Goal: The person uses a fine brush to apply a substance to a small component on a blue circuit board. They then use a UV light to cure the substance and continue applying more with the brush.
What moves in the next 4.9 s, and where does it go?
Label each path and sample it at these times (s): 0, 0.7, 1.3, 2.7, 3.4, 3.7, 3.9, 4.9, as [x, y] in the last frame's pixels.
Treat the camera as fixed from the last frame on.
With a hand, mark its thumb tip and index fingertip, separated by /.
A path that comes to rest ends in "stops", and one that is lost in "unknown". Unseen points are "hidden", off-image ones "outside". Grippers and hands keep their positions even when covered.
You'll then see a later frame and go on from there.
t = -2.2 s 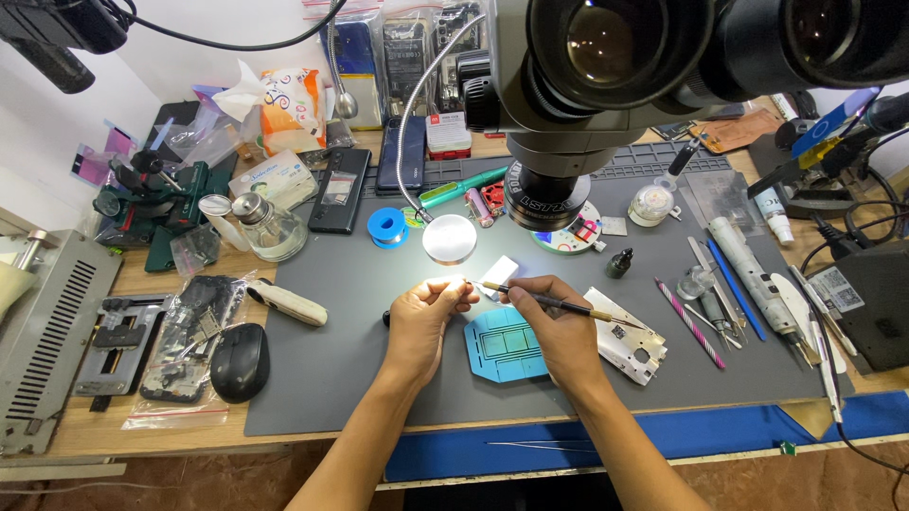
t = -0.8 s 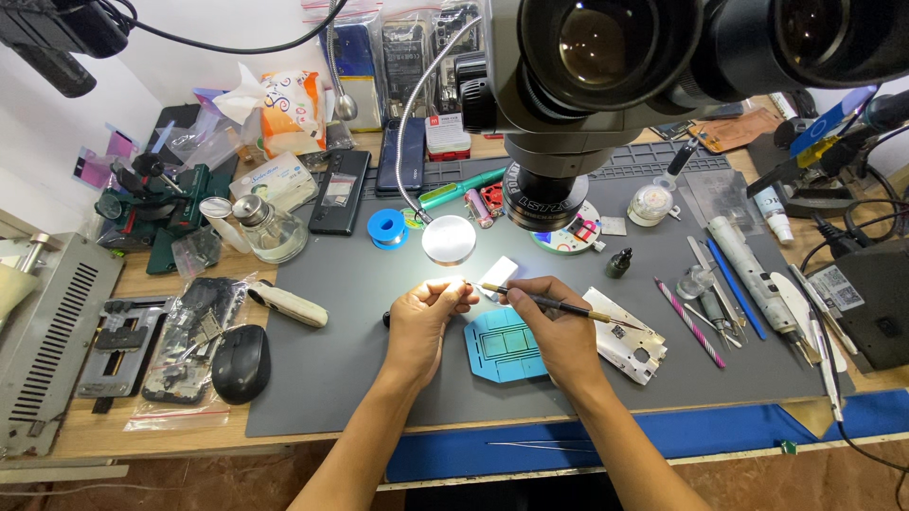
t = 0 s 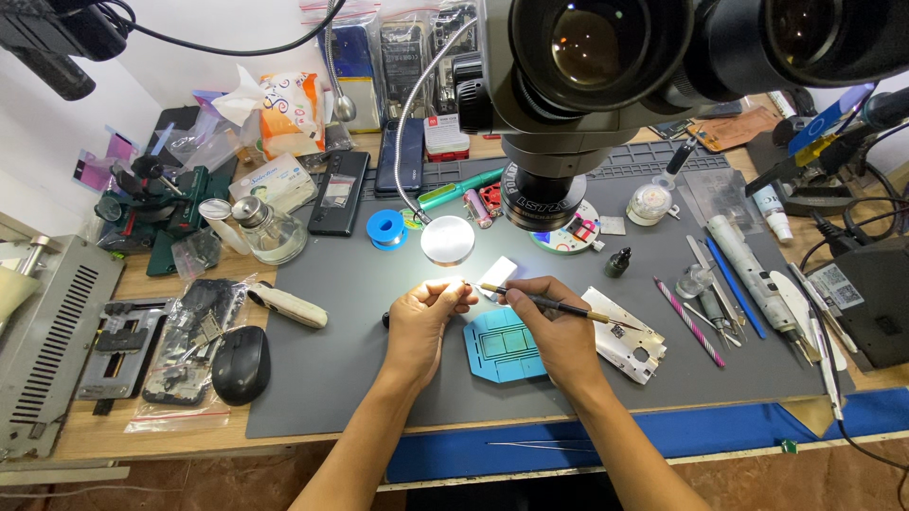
black and gold fine-tipped tool: [551, 304] [551, 304] [552, 304] [529, 326] [533, 354] [535, 355] [538, 349] [551, 340]
tiny dark chip: [466, 284] [466, 284] [466, 283] [485, 297] [473, 290] stops
left hand: [464, 285]/[466, 283] [464, 286]/[465, 282] [462, 287]/[464, 283] [483, 302]/[481, 292] [465, 292]/[467, 294] stops
right hand: [506, 294]/[505, 284] [505, 294]/[504, 285] [508, 292]/[507, 284] [495, 300]/[493, 296] [511, 333]/[507, 320] [510, 336]/[503, 321] [511, 330]/[503, 318] [526, 318]/[516, 316]

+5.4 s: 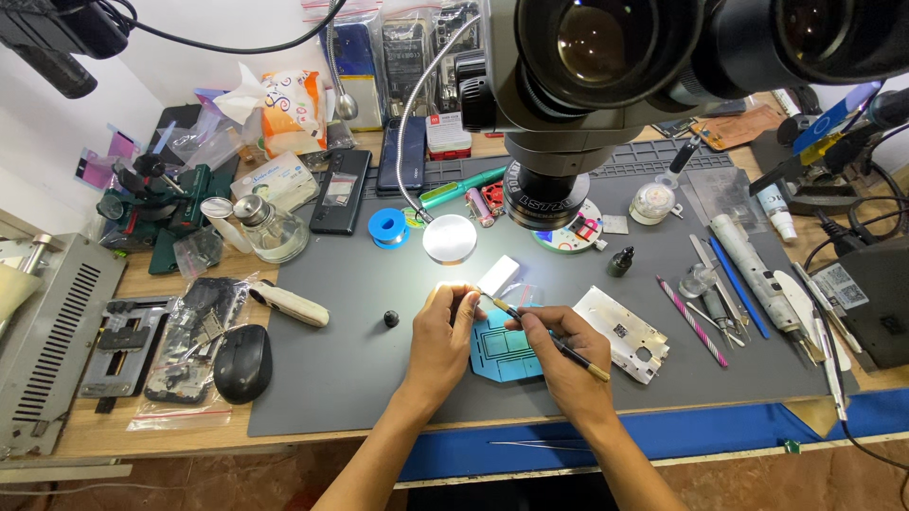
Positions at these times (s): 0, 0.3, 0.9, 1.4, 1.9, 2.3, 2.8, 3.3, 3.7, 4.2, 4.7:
black and gold fine-tipped tool: [552, 339] [551, 338] [552, 339] [553, 339] [553, 339] [554, 340] [572, 369] [561, 369] [567, 358] [567, 350] [535, 320]
right hand: [526, 318]/[517, 316] [526, 317]/[517, 317] [527, 318]/[517, 316] [526, 318]/[517, 316] [526, 318]/[517, 316] [529, 318]/[519, 316] [542, 342]/[537, 332] [533, 343]/[535, 358] [533, 335]/[532, 314] [535, 325]/[529, 306] [510, 305]/[501, 298]

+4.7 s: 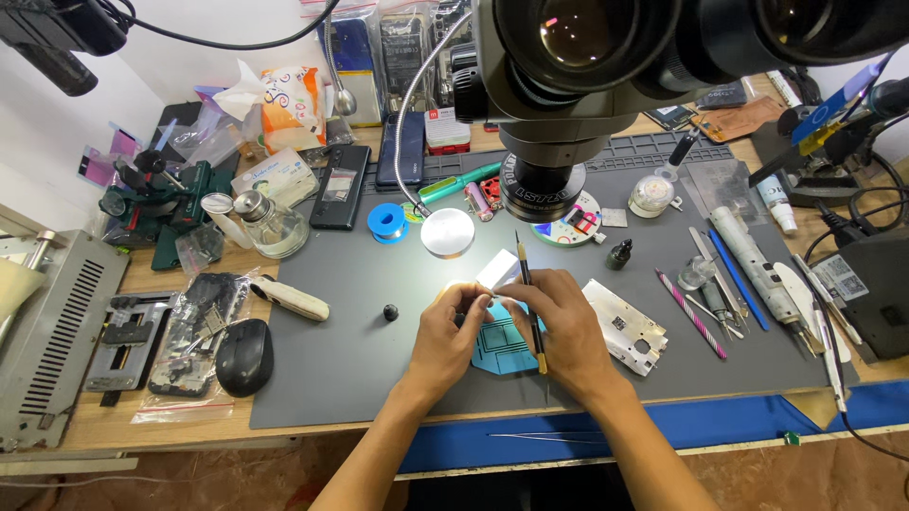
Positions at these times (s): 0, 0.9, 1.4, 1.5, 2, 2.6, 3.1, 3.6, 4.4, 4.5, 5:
right hand: [508, 298]/[499, 291] [518, 316]/[509, 325] [521, 309]/[517, 303] [520, 308]/[516, 298] [510, 294]/[509, 299] [493, 292]/[491, 288] [492, 295]/[495, 301] [498, 295]/[500, 302] [503, 294]/[499, 299] [512, 291]/[506, 299] [502, 286]/[504, 291]

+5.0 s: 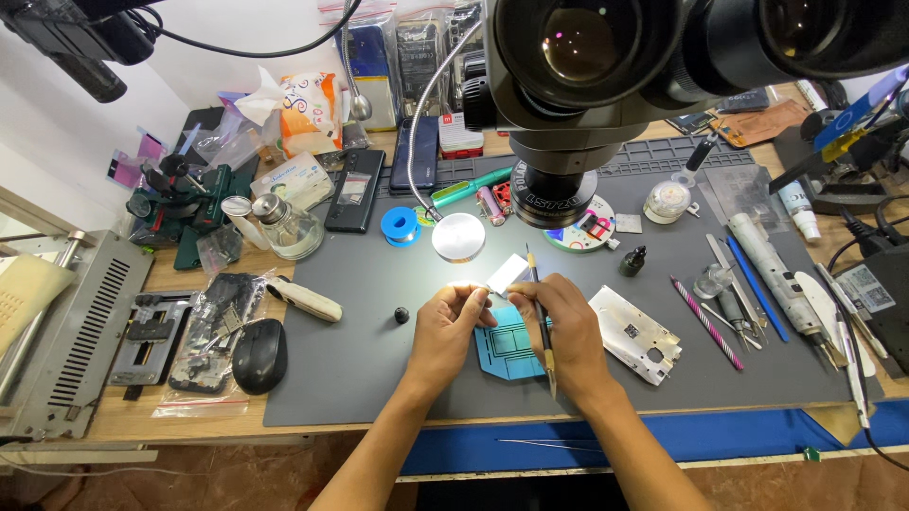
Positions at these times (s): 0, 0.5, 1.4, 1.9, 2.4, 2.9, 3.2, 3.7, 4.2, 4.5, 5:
left hand: [482, 292]/[489, 294] [490, 298]/[495, 295] [492, 301]/[495, 298] [495, 300]/[501, 300] [481, 292]/[486, 301] [489, 294]/[493, 301] [493, 297]/[498, 301] [496, 301]/[502, 295] [501, 309]/[498, 302] [501, 310]/[500, 307] [494, 306]/[497, 306]
right hand: [513, 292]/[514, 296] [505, 301]/[505, 294] [506, 305]/[504, 299] [502, 304]/[508, 300] [524, 292]/[531, 315] [504, 302]/[506, 294] [505, 302]/[507, 297] [508, 299]/[510, 298] [508, 306]/[510, 303] stops

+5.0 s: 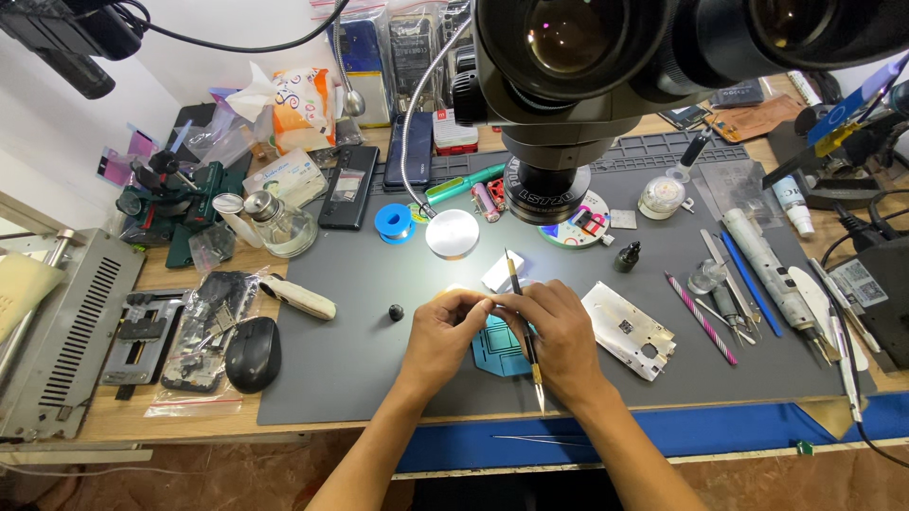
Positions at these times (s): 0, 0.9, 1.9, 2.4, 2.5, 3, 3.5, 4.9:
black and gold fine-tipped tool: [524, 324] [528, 321] [641, 332] [701, 338] [711, 359] stops
left hand: [488, 303]/[492, 303] [489, 300]/[493, 289] [485, 302]/[489, 298] [483, 297]/[486, 300] [479, 295]/[484, 301] [474, 286]/[476, 307] [475, 288]/[483, 284] [471, 288]/[478, 285]
right hand: [502, 306]/[497, 299] [498, 301]/[497, 294] [747, 360]/[720, 363] [690, 331]/[694, 332] [599, 350]/[620, 365] [479, 306]/[479, 295] [489, 292]/[486, 282] [487, 296]/[487, 286]

